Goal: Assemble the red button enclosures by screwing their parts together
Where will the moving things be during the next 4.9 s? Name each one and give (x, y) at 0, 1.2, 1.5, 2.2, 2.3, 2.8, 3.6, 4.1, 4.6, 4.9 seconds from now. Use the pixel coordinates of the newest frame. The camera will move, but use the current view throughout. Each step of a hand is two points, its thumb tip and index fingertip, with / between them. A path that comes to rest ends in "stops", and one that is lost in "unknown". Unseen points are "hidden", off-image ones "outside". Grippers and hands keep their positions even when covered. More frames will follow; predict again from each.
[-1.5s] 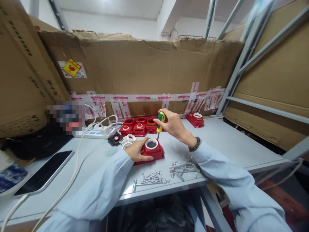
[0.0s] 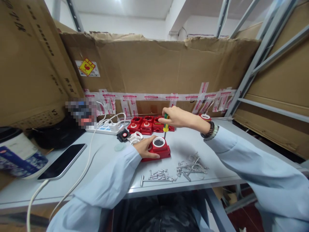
green and yellow screwdriver: (166, 126) (166, 126) (169, 125) (166, 125) (167, 125) (168, 125) (168, 125) (170, 121) (171, 134) (170, 135)
right hand: (163, 119)/(163, 118) (164, 122)/(162, 119) (166, 119)/(164, 112) (164, 122)/(160, 113) (164, 122)/(162, 114) (166, 122)/(163, 112) (164, 122)/(166, 112) (170, 114)/(169, 109) (167, 141)/(164, 139) (166, 140)/(164, 140)

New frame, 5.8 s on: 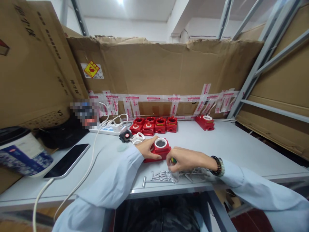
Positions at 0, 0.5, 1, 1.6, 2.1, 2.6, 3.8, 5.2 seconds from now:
green and yellow screwdriver: (173, 161) (179, 128) (164, 129) (161, 131) (162, 129) (162, 130) (158, 131) (161, 130)
red enclosure cover with white ring: (160, 148) (157, 148) (169, 149) stops
red enclosure base plate: (160, 157) (158, 157) (170, 158) stops
black round knob: (161, 143) (160, 143) (174, 144) stops
left hand: (161, 159)/(162, 143) (152, 160)/(152, 144) (166, 161)/(161, 145) (166, 160)/(159, 149) stops
right hand: (173, 169)/(172, 168) (175, 108)/(174, 107) (163, 113)/(162, 111) (161, 114)/(160, 113) (163, 113)/(163, 112) (162, 113)/(163, 112) (153, 116)/(154, 118) (157, 123)/(157, 120)

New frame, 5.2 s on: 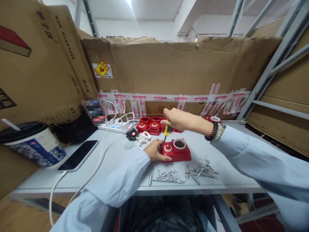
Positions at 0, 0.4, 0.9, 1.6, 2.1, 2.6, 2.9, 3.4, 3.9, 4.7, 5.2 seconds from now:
green and yellow screwdriver: (168, 130) (167, 129) (167, 129) (169, 129) (168, 128) (169, 127) (169, 128) (173, 127) (177, 128) (183, 123) (175, 133)
silver screw: hidden hidden hidden hidden hidden hidden hidden hidden (165, 142) (172, 174) hidden
left hand: (171, 161)/(165, 147) (171, 161)/(165, 147) (171, 161)/(165, 147) (171, 161)/(165, 146) (171, 161)/(164, 146) (171, 161)/(164, 147) (171, 161)/(165, 146) (170, 160)/(166, 143) (165, 142)/(165, 142) (172, 176)/(173, 175) (170, 160)/(169, 142)
right hand: (165, 123)/(164, 120) (166, 124)/(162, 121) (165, 124)/(160, 117) (167, 125)/(163, 118) (167, 124)/(166, 118) (167, 127)/(168, 117) (169, 126)/(170, 114) (174, 127)/(175, 114) (178, 126)/(180, 117) (185, 118)/(189, 112) (173, 128)/(174, 120)

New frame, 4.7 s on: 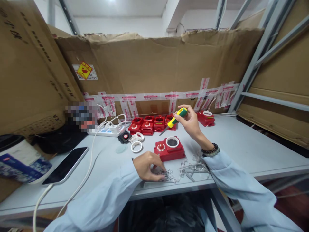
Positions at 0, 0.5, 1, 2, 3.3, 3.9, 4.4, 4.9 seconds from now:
green and yellow screwdriver: (174, 121) (165, 131) (166, 134) (156, 138) (163, 138) (158, 139) (162, 140) (161, 138)
left hand: (165, 175)/(166, 174) (163, 159)/(162, 141) (163, 159)/(162, 142) stops
right hand: (175, 115)/(179, 108) (162, 127)/(163, 118) (163, 131)/(163, 121) (147, 131)/(155, 127) (155, 130)/(156, 122) (155, 134)/(148, 126) (154, 132)/(154, 122) (156, 132)/(153, 126)

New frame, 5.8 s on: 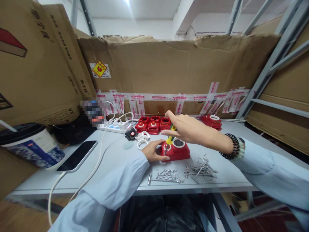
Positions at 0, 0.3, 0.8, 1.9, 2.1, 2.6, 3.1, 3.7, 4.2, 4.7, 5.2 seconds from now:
green and yellow screwdriver: (171, 137) (173, 142) (169, 139) (170, 133) (177, 128) (186, 138) (190, 135) (188, 138) (195, 130) (201, 129) (201, 129)
red enclosure cover with white ring: (174, 149) (174, 151) (174, 150) (174, 148) (175, 148) (175, 148) (175, 147) (174, 147) (173, 129) (181, 121) (182, 121)
silver screw: hidden hidden hidden hidden (166, 152) (166, 149) (170, 171) hidden hidden hidden hidden
left hand: (169, 159)/(168, 144) (168, 159)/(168, 143) (168, 159)/(168, 144) (168, 159)/(167, 139) (166, 155)/(166, 148) (168, 151)/(165, 152) (169, 174)/(170, 172) (170, 160)/(170, 140) (169, 139)/(161, 121) (182, 148)/(181, 142) (180, 147)/(180, 139)
right hand: (166, 131)/(166, 122) (167, 135)/(162, 123) (164, 138)/(158, 119) (172, 132)/(168, 120) (178, 124)/(177, 112) (181, 151)/(174, 136) (182, 146)/(177, 132) (180, 149)/(176, 136) (181, 129)/(182, 121) (188, 121)/(192, 116) (188, 121)/(193, 116)

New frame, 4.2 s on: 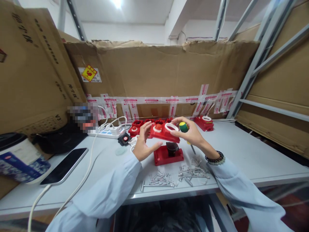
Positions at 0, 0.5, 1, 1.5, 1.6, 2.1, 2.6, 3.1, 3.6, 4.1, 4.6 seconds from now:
green and yellow screwdriver: (186, 132) (192, 131) (192, 131) (192, 131) (192, 131) (191, 132) (184, 133) (180, 134) (178, 134) (176, 140) (177, 139)
red enclosure cover with white ring: (165, 131) (173, 123) (174, 124) (174, 124) (174, 124) (173, 125) (164, 130) (157, 133) (166, 140) (159, 136) (159, 137)
black round knob: (172, 147) (173, 147) (172, 146) (132, 131) (124, 136) (121, 143) (121, 142) stops
left hand: (161, 142)/(153, 124) (175, 150)/(175, 144) (173, 149)/(173, 141) (134, 131)/(132, 127) (127, 133)/(124, 129) (123, 148)/(122, 144) (147, 141)/(145, 124) (164, 143)/(158, 125) (165, 146)/(166, 131) (159, 139)/(160, 126) (156, 131)/(157, 124)
right hand: (172, 132)/(173, 123) (180, 123)/(184, 118) (180, 123)/(185, 117) (180, 123)/(185, 117) (179, 124)/(184, 118) (178, 124)/(184, 118) (170, 133)/(173, 123) (169, 131)/(169, 128) (170, 130)/(170, 135) (166, 140)/(164, 132) (166, 141)/(165, 132)

